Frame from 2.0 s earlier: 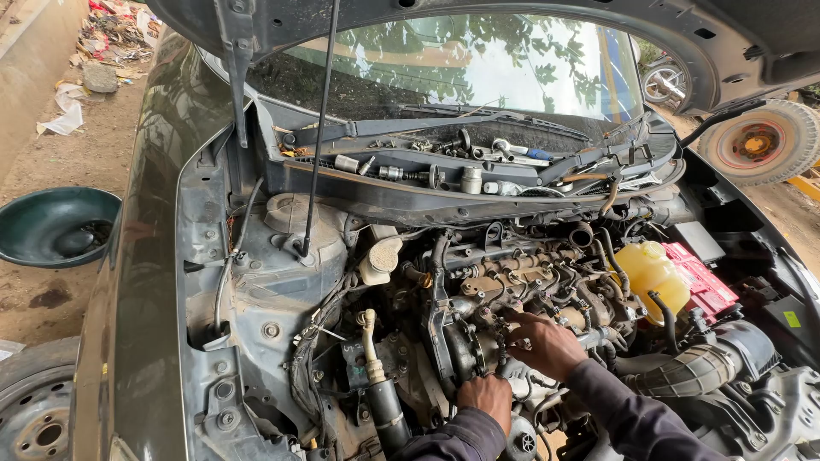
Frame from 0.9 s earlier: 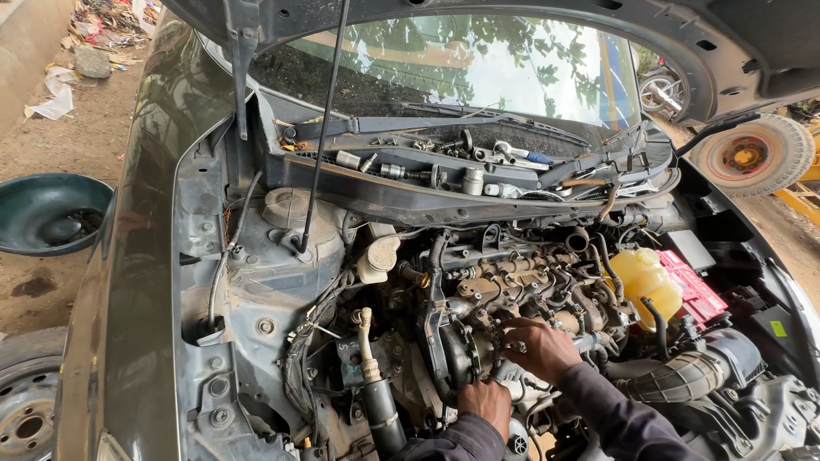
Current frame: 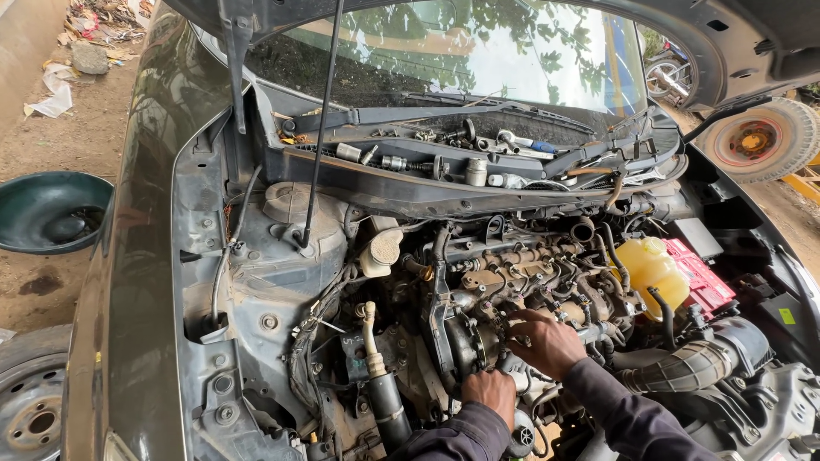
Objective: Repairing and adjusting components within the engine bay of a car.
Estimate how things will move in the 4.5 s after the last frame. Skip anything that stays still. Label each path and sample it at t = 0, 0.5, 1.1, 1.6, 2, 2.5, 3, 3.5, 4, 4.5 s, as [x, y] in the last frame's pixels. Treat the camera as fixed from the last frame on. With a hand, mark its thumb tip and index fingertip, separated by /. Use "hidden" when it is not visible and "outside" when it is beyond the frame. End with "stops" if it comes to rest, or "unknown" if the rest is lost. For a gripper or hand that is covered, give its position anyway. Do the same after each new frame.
left hand: [494, 399]/[491, 405] [496, 396]/[492, 401] [498, 394]/[493, 394] [497, 393]/[491, 396] [495, 393]/[490, 399] [495, 392]/[491, 398] [498, 394]/[494, 388] stops

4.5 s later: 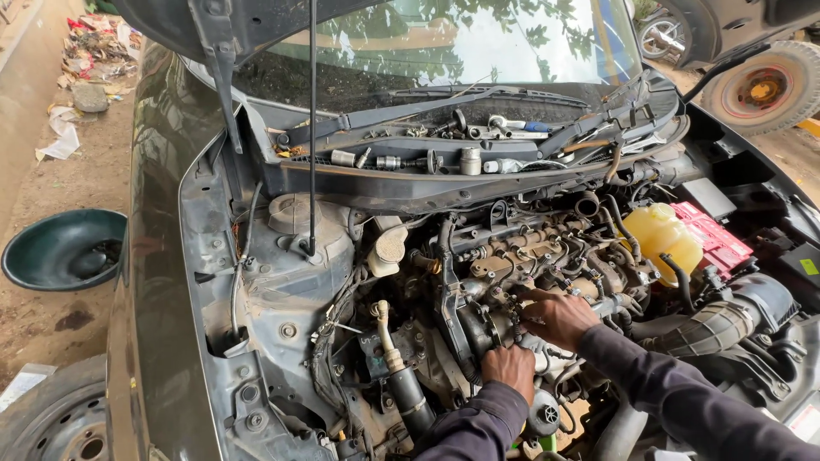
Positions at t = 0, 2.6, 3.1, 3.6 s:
right hand: [525, 325]/[524, 320] [423, 119]/[408, 126] [439, 117]/[423, 106] [484, 91]/[470, 74]

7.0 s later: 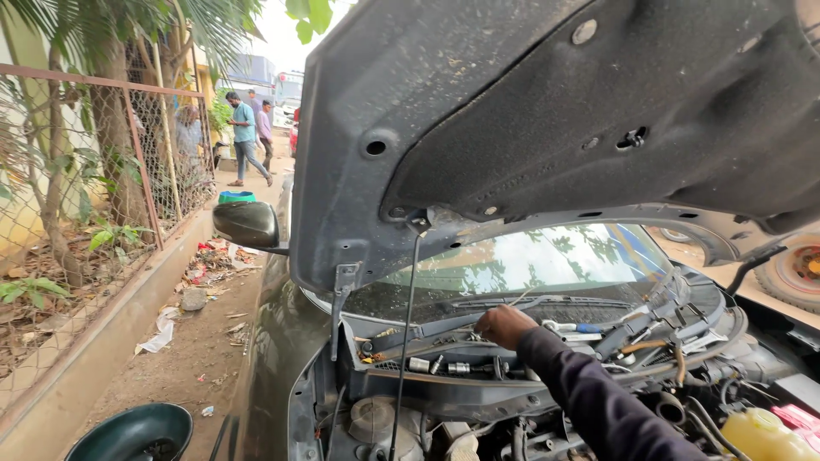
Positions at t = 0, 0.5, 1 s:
right hand: [484, 329]/[477, 327] [485, 334]/[484, 326] [614, 350]/[607, 340]

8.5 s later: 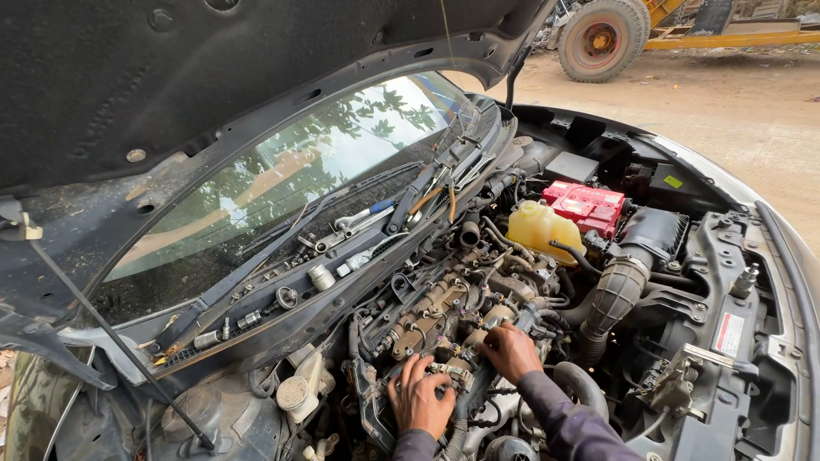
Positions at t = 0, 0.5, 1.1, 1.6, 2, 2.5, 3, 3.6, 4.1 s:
right hand: [480, 347]/[490, 342] [482, 347]/[484, 338] [480, 348]/[484, 341] [482, 349]/[488, 341] [481, 350]/[484, 340] [481, 348]/[484, 342] [504, 327]/[504, 316] [502, 323]/[509, 312] [508, 327]/[509, 318]

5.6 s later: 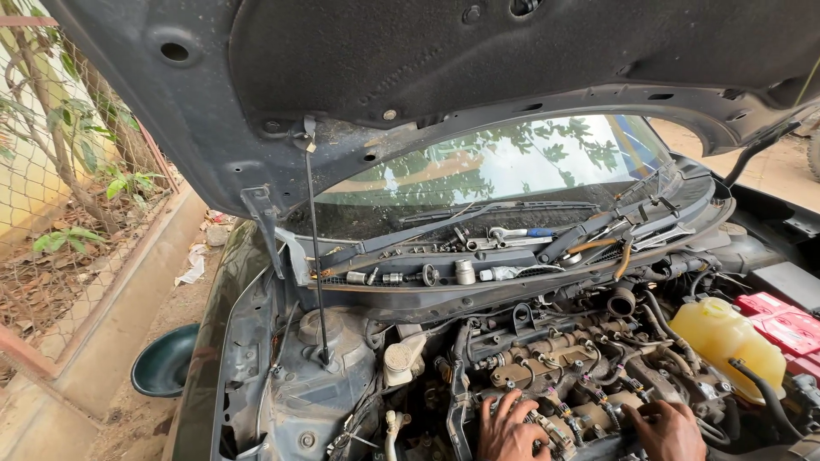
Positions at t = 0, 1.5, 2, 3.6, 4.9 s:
blue-handled ratchet wrench: [521, 233] [521, 233] [521, 233] [596, 265] outside
left hand: [542, 447]/[538, 447] [552, 436]/[538, 438] [554, 436]/[541, 441] [550, 451]/[549, 445] [561, 439]/[545, 429]
right hand: [629, 411]/[646, 411] [632, 413]/[643, 406] [632, 414]/[641, 409] [577, 254]/[574, 231] [550, 434]/[545, 408]

